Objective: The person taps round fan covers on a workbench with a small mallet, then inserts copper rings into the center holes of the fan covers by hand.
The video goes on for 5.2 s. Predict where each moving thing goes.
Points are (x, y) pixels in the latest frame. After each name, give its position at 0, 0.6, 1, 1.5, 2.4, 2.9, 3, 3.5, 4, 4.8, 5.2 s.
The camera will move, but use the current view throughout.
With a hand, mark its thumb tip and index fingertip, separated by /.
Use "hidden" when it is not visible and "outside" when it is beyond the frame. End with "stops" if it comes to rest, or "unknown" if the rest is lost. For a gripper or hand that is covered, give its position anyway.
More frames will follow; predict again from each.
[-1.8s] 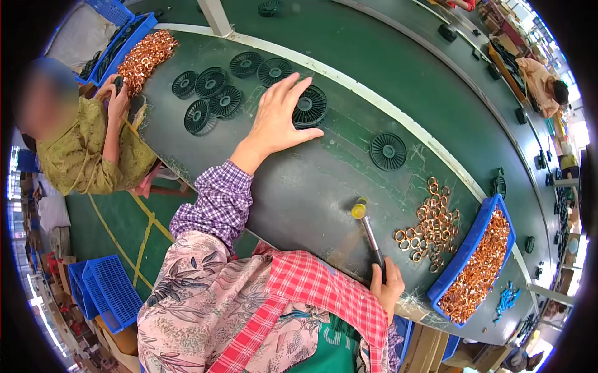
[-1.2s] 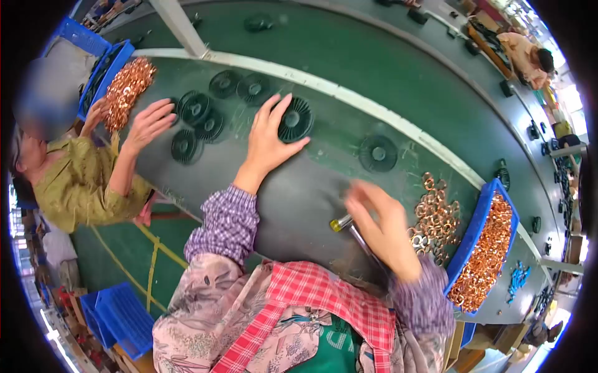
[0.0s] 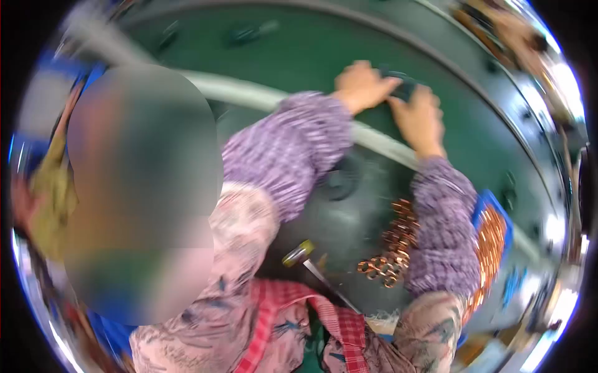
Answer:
small mallet with yellow tips: (316, 270) (316, 270) (315, 274) (342, 267) (355, 234) (364, 247) (364, 248) (365, 239) (300, 224) (364, 229) (360, 224)
stack of dark green fan covers: (400, 87) (384, 232) stops
round dark green fan cover: (337, 179) (337, 179) (339, 177) (288, 217) (290, 212) (329, 160) (329, 160) (329, 160) (329, 160) hidden hidden
round dark green fan cover: (199, 113) (199, 113) (199, 113) (199, 113) (199, 113) (199, 113) (199, 113) (264, 180) (287, 194) (320, 160) (326, 160)
round dark green fan cover: (137, 169) (137, 169) (137, 169) (137, 169) (137, 169) (137, 169) (137, 169) (137, 169) (137, 169) (137, 169) (153, 171)
left hand: (397, 84)/(373, 81) (248, 162)/(243, 149) (336, 203)/(341, 160) (291, 243)/(292, 204) (291, 242)/(284, 190) (323, 177)/(312, 127) (268, 139)/(246, 89) (267, 209)/(258, 157) (289, 223)/(275, 164) (314, 183)/(301, 126) (179, 175)/(160, 143)
right hand: (393, 98)/(418, 92) (419, 170)/(429, 156) (341, 310)/(357, 302) (342, 302)/(341, 296) (354, 275)/(347, 276) (356, 281)/(348, 279) (356, 282)/(348, 281) (358, 275)/(350, 275) (329, 257)/(333, 253) (356, 267)/(346, 266) (355, 265)/(345, 266)

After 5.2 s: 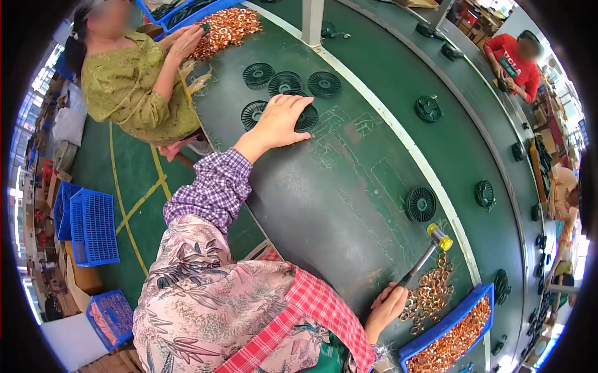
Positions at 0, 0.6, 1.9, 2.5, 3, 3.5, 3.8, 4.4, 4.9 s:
small mallet with yellow tips: (425, 257) (411, 250) (423, 251) (410, 257) (380, 247) (428, 273) (427, 269) (394, 257) (380, 248)
round dark green fan cover: (301, 117) (377, 209) (424, 205) (424, 205) (424, 205) hidden hidden hidden hidden
round dark green fan cover: (324, 85) (324, 85) (328, 85) (381, 222) (382, 221) (425, 202) stops
round dark green fan cover: (285, 86) (285, 86) (285, 86) (285, 86) (285, 86) (285, 86) (331, 106) (377, 226) (378, 227)
left hand: (307, 138)/(313, 101) (365, 231)/(391, 189) (337, 101)/(330, 71) (375, 246)/(401, 202) (376, 243)/(404, 198) (422, 224)/(445, 186) (348, 121)/(341, 90) (369, 248)/(397, 204) (369, 250)/(396, 206)
right hand: (402, 287)/(390, 286) (395, 289)/(387, 287) (402, 284)/(392, 284) (394, 293)/(387, 290) (378, 284)/(381, 285) (402, 297)/(391, 295) (402, 297)/(391, 294) (384, 296)/(379, 294) (378, 287)/(381, 285)

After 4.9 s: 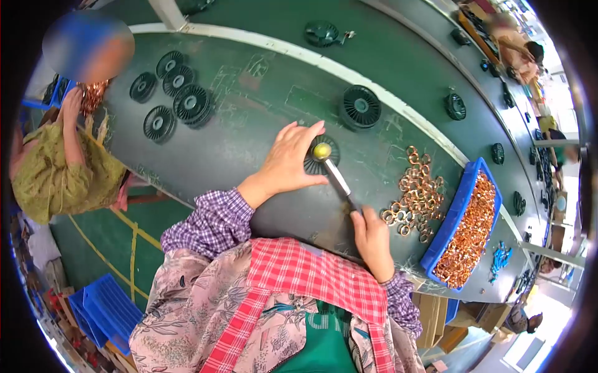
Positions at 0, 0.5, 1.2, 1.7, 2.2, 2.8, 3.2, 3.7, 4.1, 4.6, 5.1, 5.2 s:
small mallet with yellow tips: (336, 175) (401, 175) (391, 171) (332, 175) (392, 174) (388, 171) (380, 177) (370, 175) (332, 180) (340, 197) stops
round dark green fan cover: (320, 155) (361, 103) (360, 101) (360, 101) (360, 101) hidden hidden hidden hidden hidden hidden hidden
round dark green fan cover: (192, 103) (192, 103) (244, 111) (317, 149) (321, 130) (364, 99) (364, 99) (364, 99) (364, 99) hidden hidden hidden
round dark green fan cover: hidden hidden (212, 119) (212, 119) (212, 119) (217, 121) (245, 124) (315, 154) (315, 154) (371, 97) hidden hidden
stack of dark green fan covers: hidden hidden hidden hidden hidden (360, 105) (360, 105) (360, 105) (360, 105) (369, 101) (379, 89) (392, 84)
left hand: (324, 183)/(324, 125) (365, 128)/(371, 75) (252, 135)/(231, 88) (314, 175)/(318, 121) (321, 157)/(315, 98) (234, 137)/(210, 101) (249, 146)/(230, 106) (311, 178)/(314, 128) (313, 177)/(313, 125) (366, 122)/(378, 85) (372, 75)/(368, 72) (379, 68)/(384, 75)
right hand: (357, 214)/(360, 212) (388, 216)/(376, 217) (380, 215)/(370, 215) (351, 212)/(357, 211) (379, 218)/(375, 220) (381, 216)/(373, 217) (377, 219)/(369, 221) (366, 218)/(363, 216) (354, 215)/(358, 209) (366, 237)/(375, 224) (378, 96)/(402, 89) (389, 87)/(417, 81)

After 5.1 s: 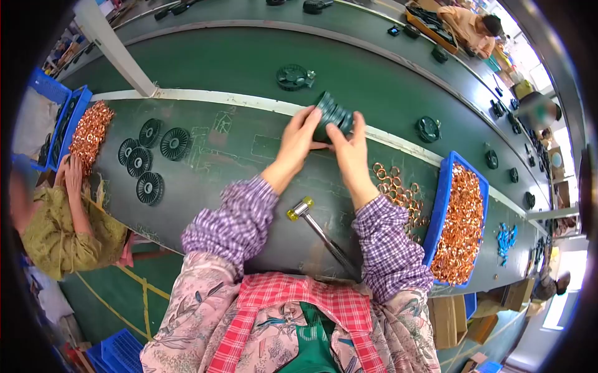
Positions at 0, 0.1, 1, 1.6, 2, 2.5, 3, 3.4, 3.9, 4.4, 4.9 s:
small mallet with yellow tips: (319, 231) (319, 231) (319, 231) (319, 231) (319, 231) (319, 231) (319, 232) (319, 230) (318, 226) (372, 220) (373, 234)
stack of dark green fan covers: (332, 118) (343, 110) (387, 101) (440, 118) stops
round dark green fan cover: (176, 144) (176, 144) (176, 144) (176, 144) (214, 138) (290, 149) (290, 149) (292, 147) (296, 147) (312, 214) (318, 225)
round dark green fan cover: hidden hidden (108, 160) (140, 148) (180, 157) (250, 155) stops
round dark green fan cover: (139, 161) (139, 161) (139, 161) (139, 161) (189, 177) (275, 186) stops
round dark green fan cover: (149, 188) (149, 188) (149, 188) (149, 188) (189, 206) (239, 213) stops
round dark green fan cover: (129, 151) (129, 151) (129, 151) (133, 162) (167, 165) (229, 172) stops
round dark green fan cover: (150, 132) (150, 132) (150, 132) (150, 132) (150, 132) (178, 141) (208, 150) (203, 156) stops
left hand: (317, 110)/(317, 106) (325, 100)/(334, 104) (203, 158)/(196, 149) (146, 148)/(134, 139) (184, 161)/(169, 146) (179, 119)/(161, 109) (217, 157)/(209, 143) (289, 158)/(285, 129) (303, 168)/(299, 134) (315, 239)/(319, 193) (320, 248)/(322, 202)
right hand: (330, 127)/(354, 112) (338, 115)/(365, 101) (391, 101)/(406, 79) (201, 162)/(183, 138) (217, 185)/(206, 158) (336, 245)/(334, 228) (354, 269)/(360, 263) (360, 257)/(365, 255) (357, 271)/(363, 258) (367, 263)/(365, 261) (375, 276)/(370, 272)

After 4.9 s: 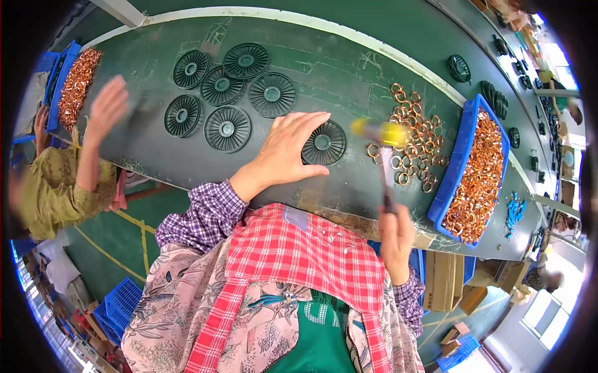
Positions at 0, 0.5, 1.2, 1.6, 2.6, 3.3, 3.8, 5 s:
small mallet with yellow tips: (386, 163) (352, 170) (416, 146) (406, 143) (412, 143) (402, 141) (369, 146) (404, 124)
round dark green fan cover: (322, 143) (324, 142) (347, 66) (347, 63) hidden hidden hidden hidden
round dark green fan cover: (247, 61) (247, 61) (247, 61) (278, 61) (346, 76) (345, 63) (345, 63) hidden
round dark green fan cover: (272, 94) (272, 94) (272, 94) (272, 94) (272, 94) (289, 107) (315, 123) (343, 63)
left hand: (324, 171)/(329, 114) (324, 169)/(323, 109) (350, 83)/(344, 37) (292, 85)/(273, 40) (358, 106)/(351, 43) (285, 132)/(289, 82) (316, 150)/(316, 93) (234, 159)/(218, 115)
right hand: (387, 214)/(381, 208) (379, 206)/(378, 201) (400, 185)/(389, 187) (396, 185)/(387, 185) (401, 185)/(395, 187) (397, 184)/(387, 186) (374, 185)/(378, 180) (395, 169)/(387, 172)

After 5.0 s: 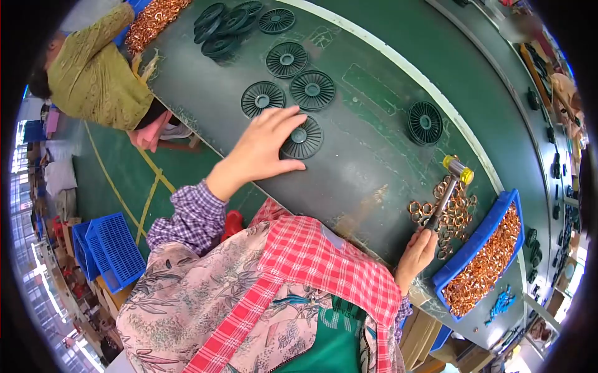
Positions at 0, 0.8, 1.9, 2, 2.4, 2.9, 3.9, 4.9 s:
small mallet with yellow tips: (448, 193) (407, 186) (439, 197) (440, 198) (446, 203) (422, 186) (443, 200) (442, 206)
round dark green fan cover: (299, 136) (378, 157) (432, 120) (432, 120) (432, 120) (432, 120) hidden hidden
round dark green fan cover: (313, 90) (313, 90) (320, 92) (349, 115) (378, 151) (378, 149) (431, 119) (431, 119)
round dark green fan cover: (287, 60) (287, 60) (287, 60) (287, 60) (287, 60) (287, 60) (341, 94) (392, 137)
left hand: (300, 163)/(304, 118) (373, 177)/(392, 120) (314, 115)/(335, 69) (338, 142)/(365, 93) (373, 180)/(395, 123) (376, 175)/(394, 116) (340, 120)/(345, 72) (387, 169)/(406, 104)
right hand: (427, 229)/(418, 229) (411, 231)/(415, 226) (422, 233)/(414, 235) (422, 235)/(413, 236) (423, 235)/(420, 231) (414, 233)/(414, 232) (423, 237)/(414, 235) (417, 241)/(413, 238)

